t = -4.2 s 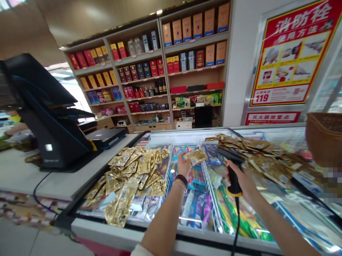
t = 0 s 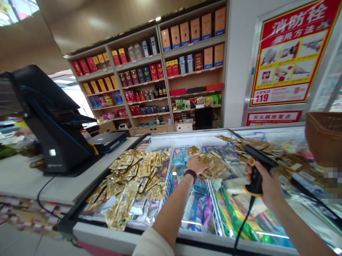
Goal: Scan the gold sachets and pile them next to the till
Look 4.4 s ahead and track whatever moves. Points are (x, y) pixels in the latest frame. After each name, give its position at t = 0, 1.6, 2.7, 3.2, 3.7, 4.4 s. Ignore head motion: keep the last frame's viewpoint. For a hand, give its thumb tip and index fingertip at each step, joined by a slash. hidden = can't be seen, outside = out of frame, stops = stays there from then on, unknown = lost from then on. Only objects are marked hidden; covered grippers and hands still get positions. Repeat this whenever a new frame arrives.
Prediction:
black and yellow barcode scanner: (259, 167) (210, 167) hidden hidden (203, 162) (244, 164)
bunch of gold sachets: (213, 166) (204, 167) stops
gold sachet: hidden (183, 154) (144, 149) (129, 160) hidden hidden
left hand: (213, 165)/(204, 159) (177, 156)/(173, 154) (138, 156)/(139, 150) (127, 169)/(127, 164) (142, 162)/(143, 157) (213, 167)/(207, 160)
right hand: (250, 161)/(251, 165) (203, 168)/(210, 181) unknown

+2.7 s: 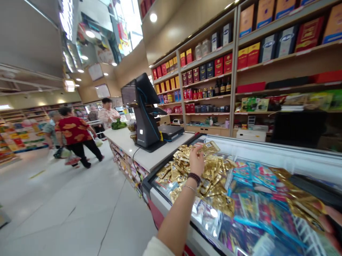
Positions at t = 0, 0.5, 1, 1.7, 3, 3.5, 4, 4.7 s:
black and yellow barcode scanner: hidden hidden (341, 211) outside outside (333, 211) (295, 198) outside
gold sachet: (208, 149) (191, 153) hidden hidden hidden hidden hidden hidden
gold sachet: hidden hidden hidden outside (289, 176) (235, 159) (176, 170) (163, 182)
left hand: (201, 153)/(203, 148) (189, 162)/(188, 157) (206, 161)/(206, 156) outside/(328, 204) (273, 174)/(255, 173) (228, 161)/(215, 152) (168, 171)/(171, 165) (175, 166)/(176, 161)

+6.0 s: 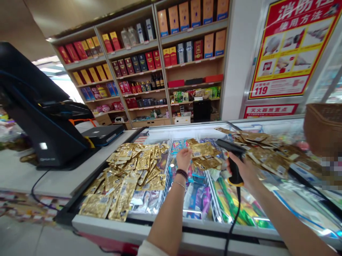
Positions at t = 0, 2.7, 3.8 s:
black and yellow barcode scanner: (234, 156) (246, 149) (235, 153)
right hand: (227, 152)/(226, 157) (239, 144)/(238, 148) (227, 149)/(227, 154)

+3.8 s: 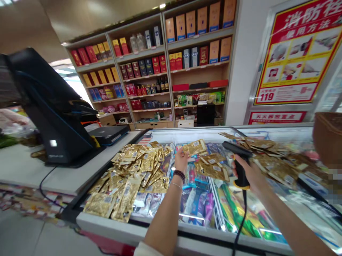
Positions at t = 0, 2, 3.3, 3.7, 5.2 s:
gold sachet: hidden hidden (211, 159) (193, 149) (180, 145)
left hand: (191, 151)/(188, 150) (134, 155)/(132, 149) (200, 157)/(200, 157) (190, 149)/(187, 152) (175, 143)/(172, 147)

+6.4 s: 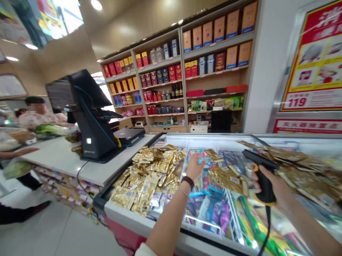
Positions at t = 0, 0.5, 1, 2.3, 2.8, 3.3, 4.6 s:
black and yellow barcode scanner: (262, 171) (261, 172) (250, 174) hidden (207, 166) (238, 165) (250, 175)
gold sachet: hidden (222, 169) (215, 161) (185, 150) (156, 151) hidden hidden
left hand: (205, 162)/(203, 156) (219, 173)/(212, 165) (213, 161)/(207, 160) (180, 154)/(181, 147) (155, 150)/(154, 149) (177, 149)/(176, 144) (210, 161)/(207, 158)
right hand: (255, 164)/(255, 171) (255, 166)/(253, 172) (242, 173)/(242, 178) unknown

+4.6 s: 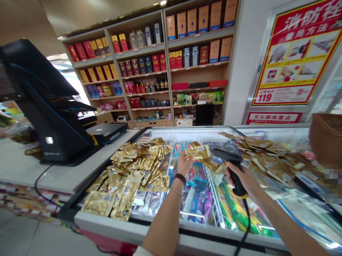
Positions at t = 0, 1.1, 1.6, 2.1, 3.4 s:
black and yellow barcode scanner: (231, 164) (211, 159) (211, 157) (211, 156) (230, 164)
gold sachet: (198, 152) (182, 147) (136, 145) hidden hidden
left hand: (195, 154)/(192, 151) (181, 150)/(174, 145) (136, 149)/(135, 144) (143, 146)/(141, 142) (190, 155)/(191, 154)
right hand: (225, 162)/(226, 169) (205, 157)/(209, 165) unknown

